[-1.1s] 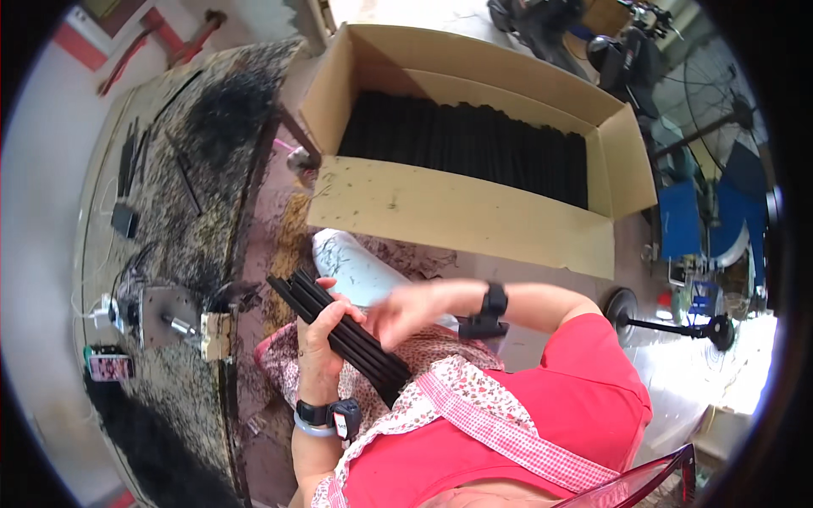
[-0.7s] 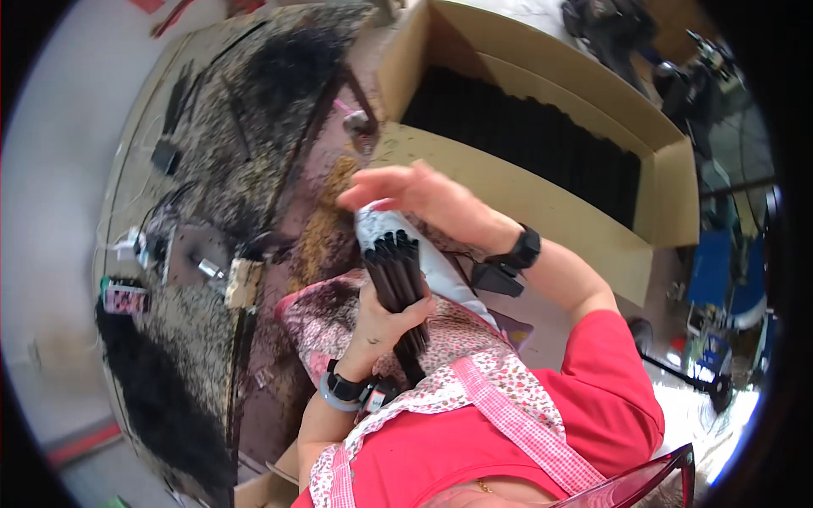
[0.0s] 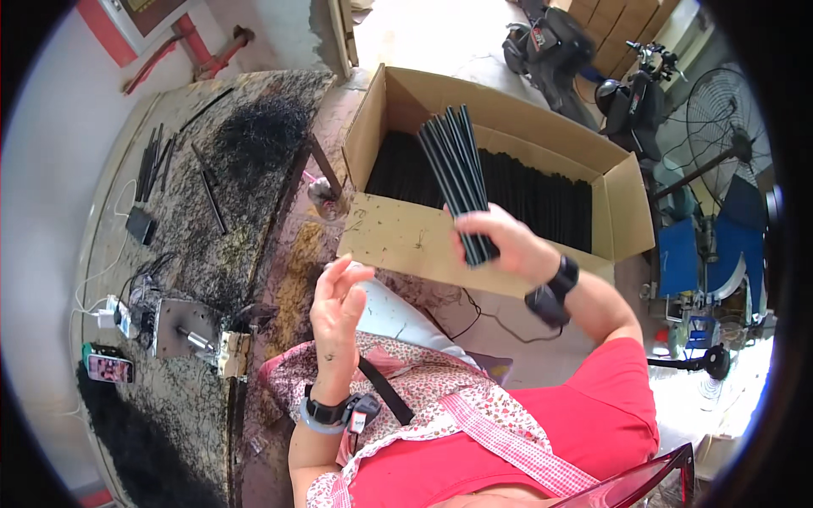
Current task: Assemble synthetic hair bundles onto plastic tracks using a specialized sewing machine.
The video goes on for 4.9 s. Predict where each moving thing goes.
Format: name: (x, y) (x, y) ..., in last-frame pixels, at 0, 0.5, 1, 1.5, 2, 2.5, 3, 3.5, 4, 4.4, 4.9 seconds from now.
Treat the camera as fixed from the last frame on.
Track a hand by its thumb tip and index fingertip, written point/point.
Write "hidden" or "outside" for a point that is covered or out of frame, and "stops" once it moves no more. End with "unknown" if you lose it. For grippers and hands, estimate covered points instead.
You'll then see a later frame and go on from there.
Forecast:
bundle of black plastic tubes: (459, 185) (385, 170) hidden hidden hidden hidden hidden hidden hidden hidden hidden
bundle of black plastic tubes: hidden hidden hidden hidden hidden hidden outside (225, 464) (275, 416) (285, 417) (265, 403)
left hand: (363, 288)/(346, 259) (292, 386)/(290, 376) outside outside (348, 493)/(333, 488) (364, 501)/(361, 503) outside (224, 459)/(219, 449) (271, 407)/(263, 390) (282, 407)/(286, 393) (265, 391)/(260, 379)
right hand: (458, 230)/(451, 225) (380, 179)/(372, 155) (405, 115)/(406, 120) (378, 126)/(378, 120) (386, 142)/(383, 125) (341, 197)/(337, 192) (296, 297)/(290, 292) (265, 451)/(241, 435) (299, 378)/(294, 373) (290, 378)/(287, 381) (295, 381)/(296, 381)

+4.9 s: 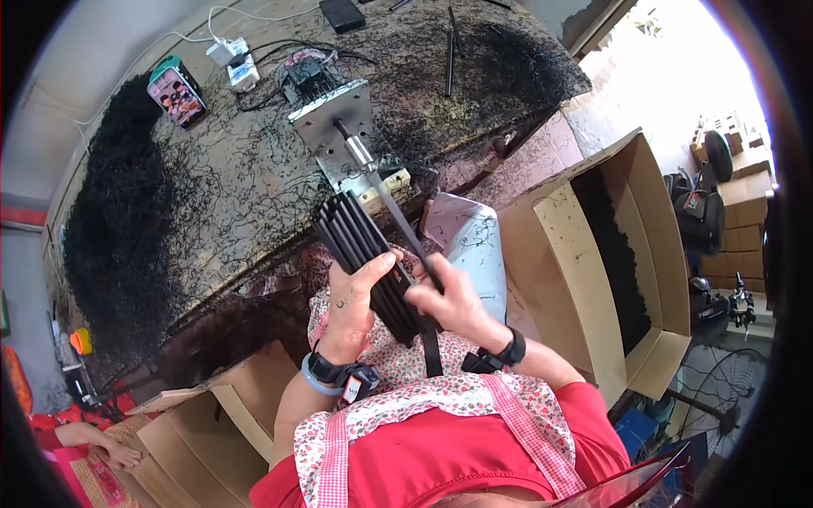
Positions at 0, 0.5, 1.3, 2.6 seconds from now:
bundle of black plastic tubes: (370, 267) (395, 304) (384, 257) (367, 252)
small bunch of black plastic tubes: (406, 231) (401, 211) (414, 233) (426, 215)
left hand: (391, 257)/(384, 240) (402, 291)/(405, 278) (400, 241)/(396, 230) (388, 244)/(386, 233)
right hand: (416, 270)/(410, 269) (412, 257)/(402, 243) (421, 278)/(417, 261) (419, 271)/(414, 254)

